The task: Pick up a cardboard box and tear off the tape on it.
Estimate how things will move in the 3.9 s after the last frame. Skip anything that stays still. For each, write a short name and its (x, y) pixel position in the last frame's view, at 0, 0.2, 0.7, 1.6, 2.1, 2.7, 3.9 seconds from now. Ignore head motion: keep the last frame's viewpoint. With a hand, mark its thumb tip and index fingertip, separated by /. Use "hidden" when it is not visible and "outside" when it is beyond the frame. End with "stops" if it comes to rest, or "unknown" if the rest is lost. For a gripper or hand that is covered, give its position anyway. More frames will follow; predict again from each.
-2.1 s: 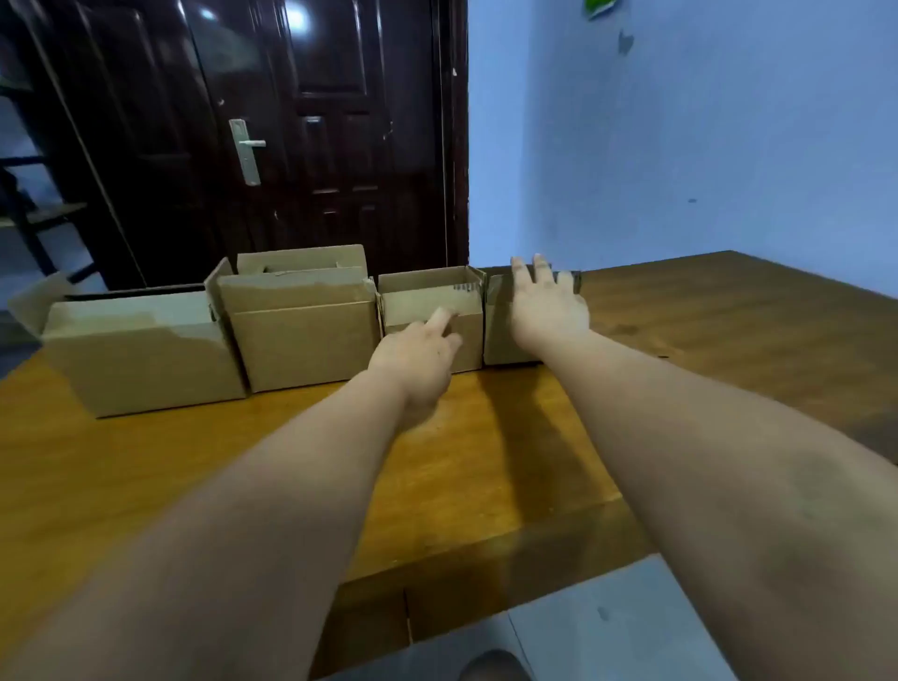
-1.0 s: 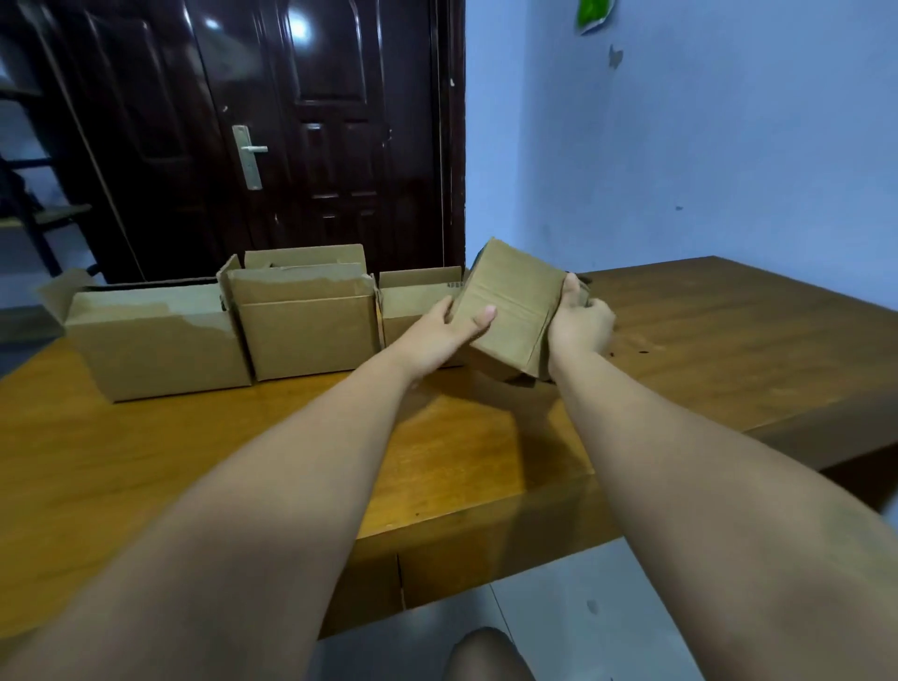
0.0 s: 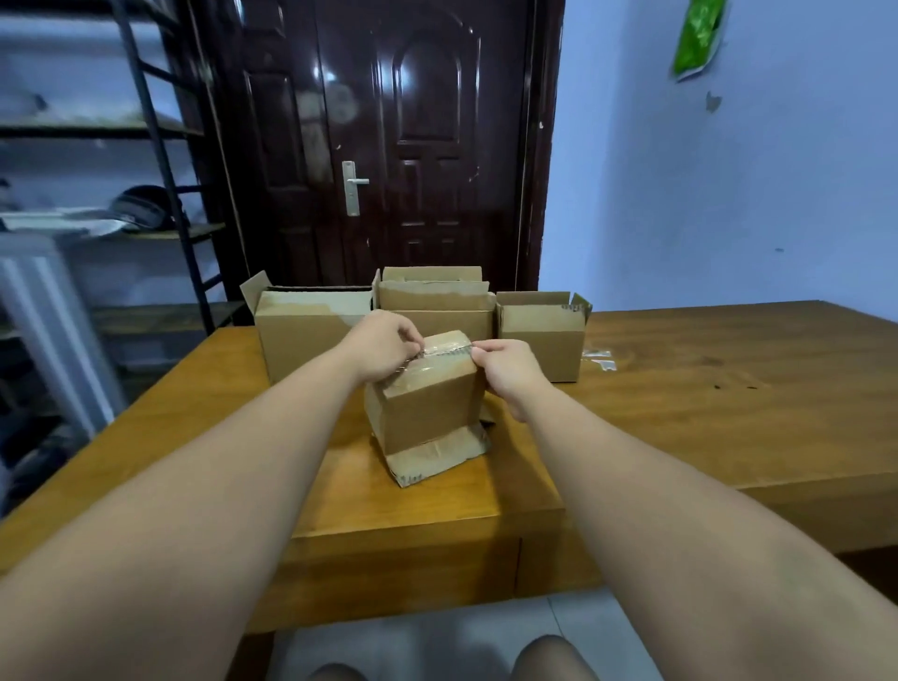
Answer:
small cardboard box with torn flaps: (428, 403) (421, 411) (412, 429) (409, 424) (414, 427) (423, 421) (416, 421)
strip of clear packing tape: (441, 352) (433, 357) (415, 381) (393, 378) (418, 371) (450, 366) (458, 366)
left hand: (422, 340)/(424, 349) (403, 353)/(404, 360) (392, 360)/(391, 352) (377, 371)/(382, 376) (402, 362)/(410, 361) (428, 351)/(426, 346) (456, 349)/(448, 358)
right hand: (477, 353)/(471, 344) (461, 355)/(453, 351) (418, 363)/(403, 359) (415, 365)/(409, 371) (433, 354)/(412, 353) (453, 366)/(444, 363) (456, 376)/(445, 371)

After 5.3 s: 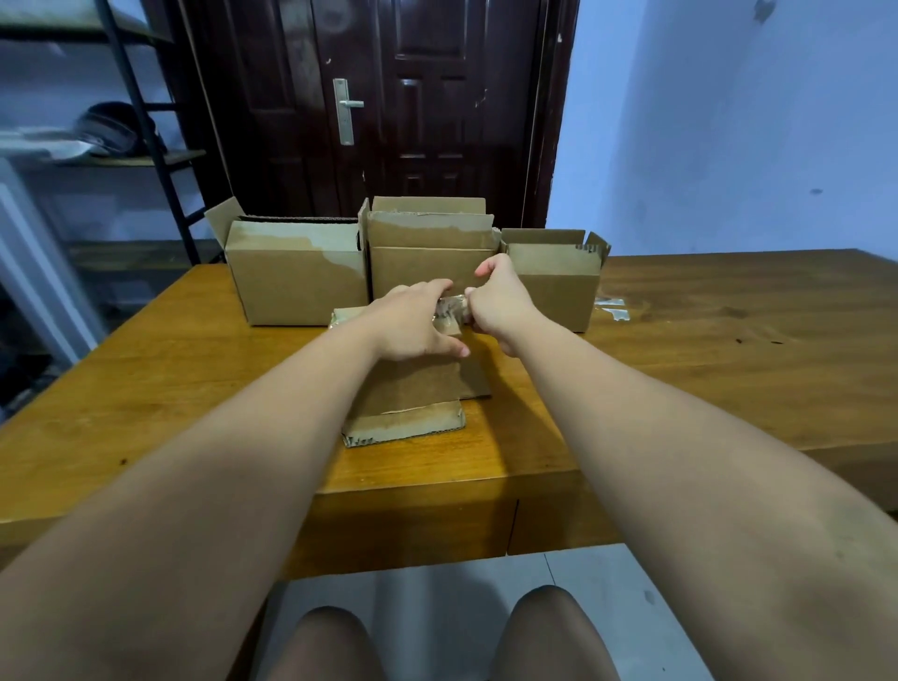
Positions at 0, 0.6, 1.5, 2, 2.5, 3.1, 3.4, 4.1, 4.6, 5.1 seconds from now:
small cardboard box with torn flaps: (410, 375) (407, 372) (402, 372) (391, 370) stops
strip of clear packing tape: (455, 307) (443, 297) (403, 274) (293, 303) (299, 322) (270, 355) (311, 333) (324, 328) (304, 305) (325, 309)
left hand: (471, 350)/(450, 277) (457, 311)/(439, 317) (395, 260)/(403, 282) (258, 273)/(280, 269) (314, 318)/(309, 325) (298, 335)/(301, 353) (329, 317)/(330, 305) (343, 314)/(351, 328) (299, 292)/(305, 274) (303, 269)/(327, 273)
right hand: (472, 296)/(474, 270) (452, 277)/(447, 264) (436, 305)/(424, 293) (428, 313)/(404, 295) (418, 314)/(406, 300) (423, 315)/(410, 301) (418, 315)/(409, 299) (423, 315)/(411, 301) (423, 314)/(411, 302) (432, 320)/(417, 305)

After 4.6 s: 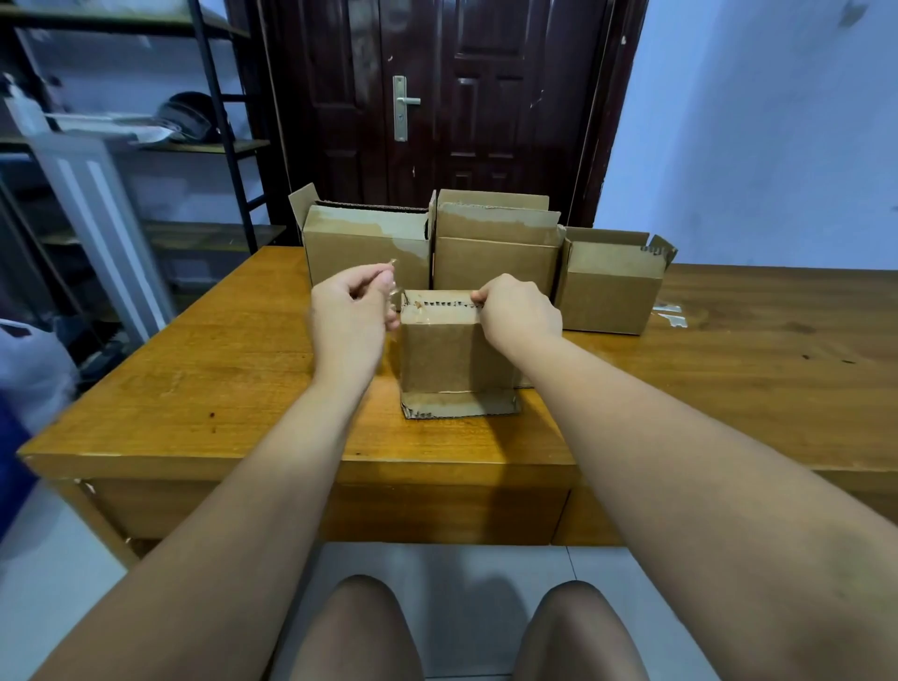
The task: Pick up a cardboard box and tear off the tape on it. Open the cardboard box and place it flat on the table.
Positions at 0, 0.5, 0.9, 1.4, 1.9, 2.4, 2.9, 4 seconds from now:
small cardboard box with torn flaps: (456, 354) (456, 354) (468, 355) (454, 335) (454, 335) (466, 360) (455, 357) (485, 317)
strip of clear packing tape: (393, 282) (413, 287) (480, 279) (552, 271) (606, 331) (649, 380) stops
left hand: (383, 272)/(388, 256) (390, 250)/(411, 255) (442, 244)/(466, 287) (541, 262)/(553, 230) (571, 277)/(562, 245) (527, 323)/(490, 280) (506, 308)/(484, 282) (443, 251)/(411, 242)
right hand: (489, 302)/(477, 291) (497, 310)/(481, 294) (497, 304)/(478, 286) (555, 250)/(525, 275) (584, 317)/(566, 310) (583, 351)/(585, 317) (554, 314)/(550, 344) (524, 283)/(522, 280)

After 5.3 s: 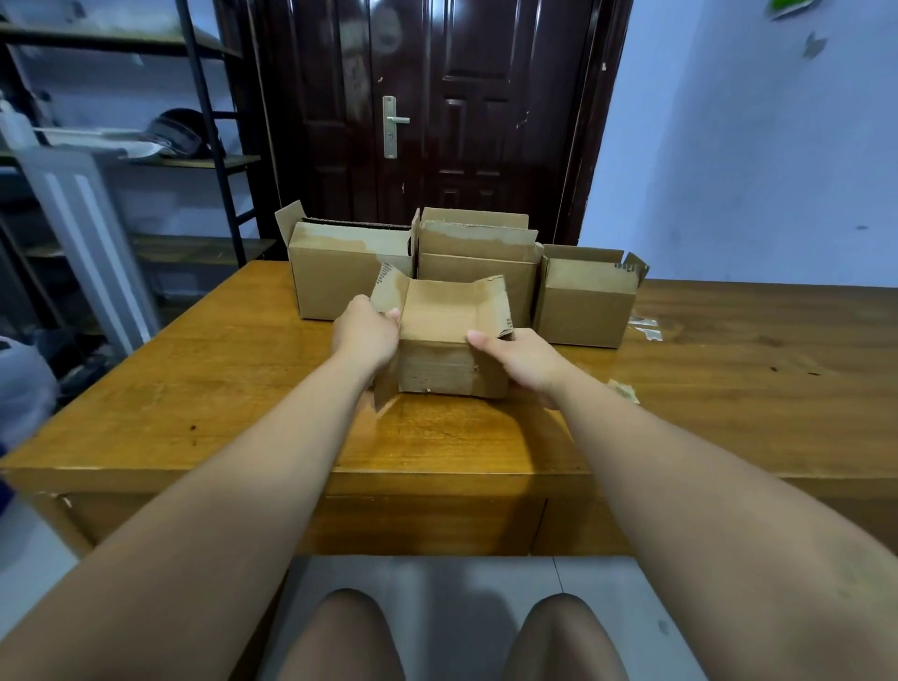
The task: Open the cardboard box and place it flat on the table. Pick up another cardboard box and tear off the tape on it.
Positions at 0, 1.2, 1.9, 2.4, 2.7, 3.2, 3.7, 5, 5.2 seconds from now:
small cardboard box with torn flaps: (445, 337) (430, 373) (455, 375) (473, 359) (484, 362) (480, 362) (489, 356) (483, 375) (483, 375)
small brown cardboard box: (588, 298) (588, 298) (588, 298) (588, 298) (586, 295) (596, 290) (641, 281) (573, 191) (524, 228)
strip of clear packing tape: hidden hidden hidden hidden hidden hidden hidden (475, 131) (434, 113)
left hand: (392, 303)/(376, 307) (444, 386)/(435, 375) (442, 370)/(424, 344) (451, 335)/(448, 316) (472, 337)/(487, 323) (508, 367)/(484, 341) (511, 349)/(499, 335) (457, 245)/(459, 209) (443, 183)/(446, 171)
right hand: (465, 330)/(468, 342) (480, 368)/(477, 364) (490, 367)/(492, 346) (525, 318)/(534, 297) (583, 291)/(585, 239) (586, 300)/(591, 279) (626, 295)/(649, 287) (606, 142)/(652, 135) (581, 151)/(587, 171)

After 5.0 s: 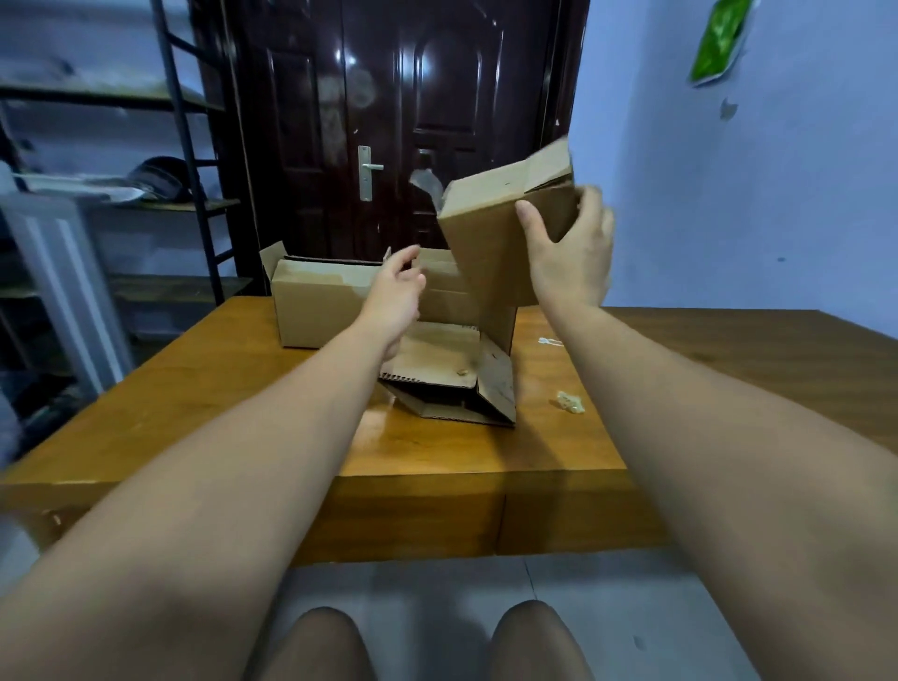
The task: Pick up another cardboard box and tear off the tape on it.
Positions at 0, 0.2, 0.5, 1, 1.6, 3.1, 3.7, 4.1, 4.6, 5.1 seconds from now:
small brown cardboard box: (508, 232) (471, 261) (432, 280) (426, 335) (431, 356) (428, 359) (403, 351) (391, 348) (371, 370) (374, 370)
strip of clear packing tape: (428, 187) (395, 173) (406, 194) (456, 283) (461, 290) (451, 281) (397, 283) (360, 305) (333, 337) (318, 346)
left hand: (418, 276)/(420, 247) (403, 227)/(407, 217) (434, 291)/(372, 245) (446, 342)/(395, 272) (455, 292)/(466, 258) (438, 243)/(454, 249) (381, 252)/(397, 253) (337, 282)/(340, 268) (352, 333)/(320, 329) (317, 342)/(320, 337)
right hand: (528, 196)/(566, 190) (511, 202)/(520, 216) (487, 252)/(478, 271) (450, 288)/(457, 288) (460, 304)/(458, 295) (475, 306)/(452, 294) (407, 306)/(412, 314) (401, 308)/(369, 290) (367, 323)/(361, 323) (373, 329)/(364, 322)

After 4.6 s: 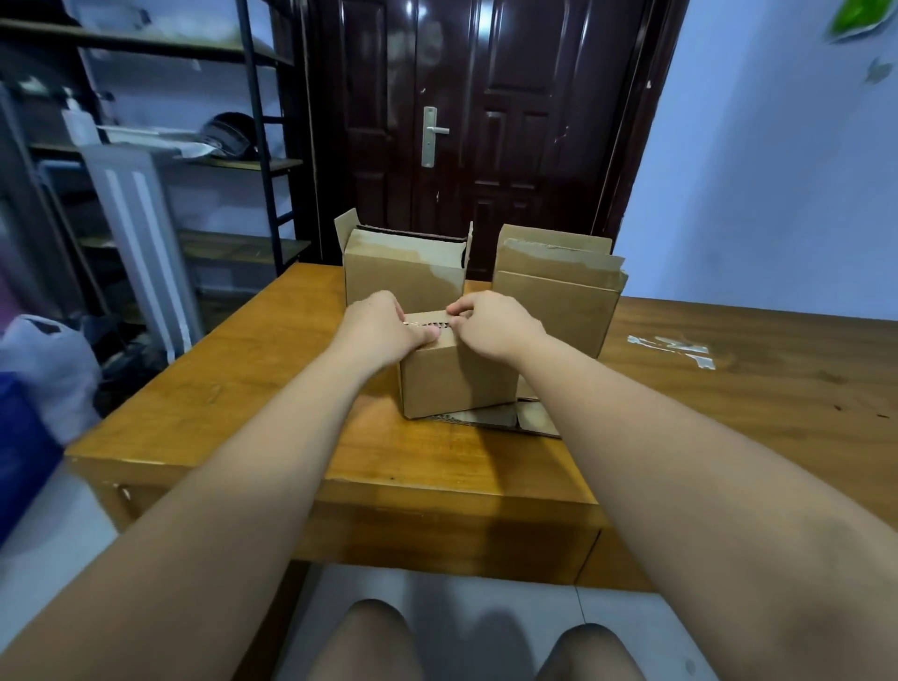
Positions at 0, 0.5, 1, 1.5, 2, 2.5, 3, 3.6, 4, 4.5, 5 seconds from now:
small brown cardboard box: (455, 366) (458, 366) (458, 368) (456, 370) (460, 370) (461, 372) (460, 373) (471, 378) (463, 371) (464, 368) (469, 366)
strip of clear packing tape: (414, 324) (399, 334) (383, 323) (374, 324) (375, 352) (350, 286) (436, 270) (524, 281) (505, 312) (494, 331) (529, 300)
left hand: (437, 323)/(399, 313) (398, 330)/(401, 324) (388, 328)/(392, 324) (383, 333)/(379, 345) (365, 344)/(370, 335) (371, 323)/(341, 268) (376, 310)/(398, 288) (507, 315)/(495, 286) (469, 320)/(474, 308) (469, 317)/(470, 320) (467, 316)/(468, 317)
right hand: (453, 312)/(443, 309) (458, 318)/(446, 308) (459, 318)/(448, 307) (401, 325)/(412, 314) (396, 338)/(406, 313) (398, 346)/(405, 311) (395, 347)/(410, 293) (508, 279)/(492, 273) (522, 273)/(507, 278) (519, 273)/(513, 302) (518, 305)/(546, 291)

